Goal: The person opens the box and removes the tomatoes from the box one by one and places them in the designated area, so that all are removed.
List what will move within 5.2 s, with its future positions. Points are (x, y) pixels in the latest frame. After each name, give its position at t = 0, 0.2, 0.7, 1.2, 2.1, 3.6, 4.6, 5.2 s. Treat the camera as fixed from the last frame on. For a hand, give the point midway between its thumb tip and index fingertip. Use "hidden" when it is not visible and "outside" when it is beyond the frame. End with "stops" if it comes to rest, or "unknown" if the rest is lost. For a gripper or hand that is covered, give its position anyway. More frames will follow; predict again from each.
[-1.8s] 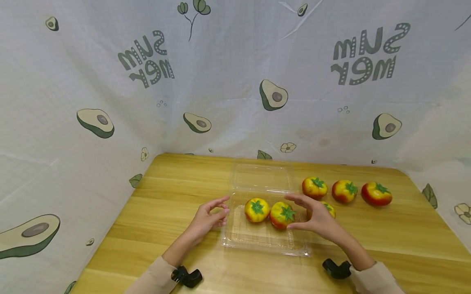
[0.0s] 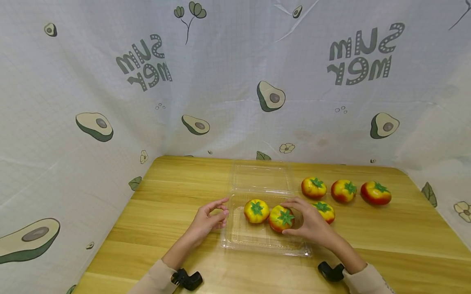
yellow-red tomato: (281, 219) (282, 218) (282, 216) (284, 215) (291, 213) (313, 208) (333, 204) (344, 204)
right hand: (291, 221) (291, 220) (292, 218) (293, 217) (301, 214) (326, 208) (346, 204) (357, 201)

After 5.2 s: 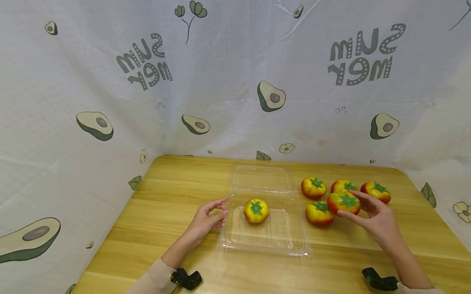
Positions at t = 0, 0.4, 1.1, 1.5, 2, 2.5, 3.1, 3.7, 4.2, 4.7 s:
yellow-red tomato: (344, 204) (347, 205) (349, 208) (350, 211) (349, 214) (349, 214) (349, 214) (348, 213) stops
right hand: (357, 201) (361, 201) (362, 205) (362, 208) (361, 213) (361, 212) (362, 212) (364, 211) (369, 209) (365, 203)

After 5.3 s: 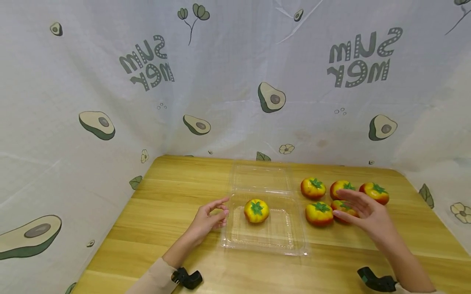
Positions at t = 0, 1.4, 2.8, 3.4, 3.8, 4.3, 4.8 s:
right hand: (348, 203) (302, 212) (276, 210) (271, 210) (269, 211) stops

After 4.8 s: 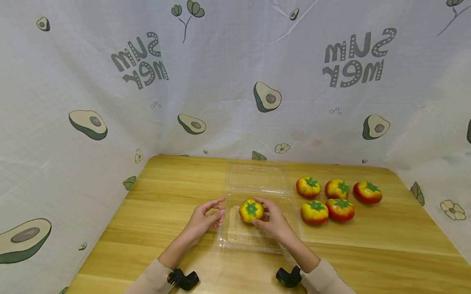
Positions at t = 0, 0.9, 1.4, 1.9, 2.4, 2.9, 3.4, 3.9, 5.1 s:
yellow-red tomato: (252, 211) (252, 213) (252, 213) (252, 213) (256, 213) (263, 213) (268, 214) (276, 212) (295, 206)
right hand: (262, 213) (262, 213) (262, 213) (262, 212) (266, 211) (273, 213) (280, 213) (288, 212) (309, 205)

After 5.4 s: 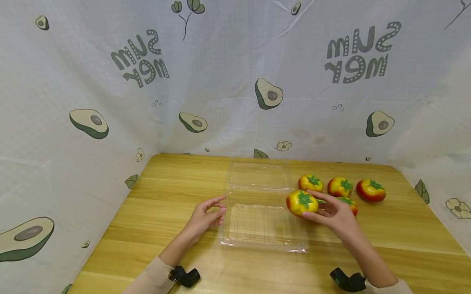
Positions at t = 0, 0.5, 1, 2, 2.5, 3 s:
yellow-red tomato: (302, 203) (313, 202) (324, 201) (350, 201) (363, 201) (374, 203)
right hand: (316, 202) (329, 201) (339, 199) (365, 199) (379, 199) (391, 200)

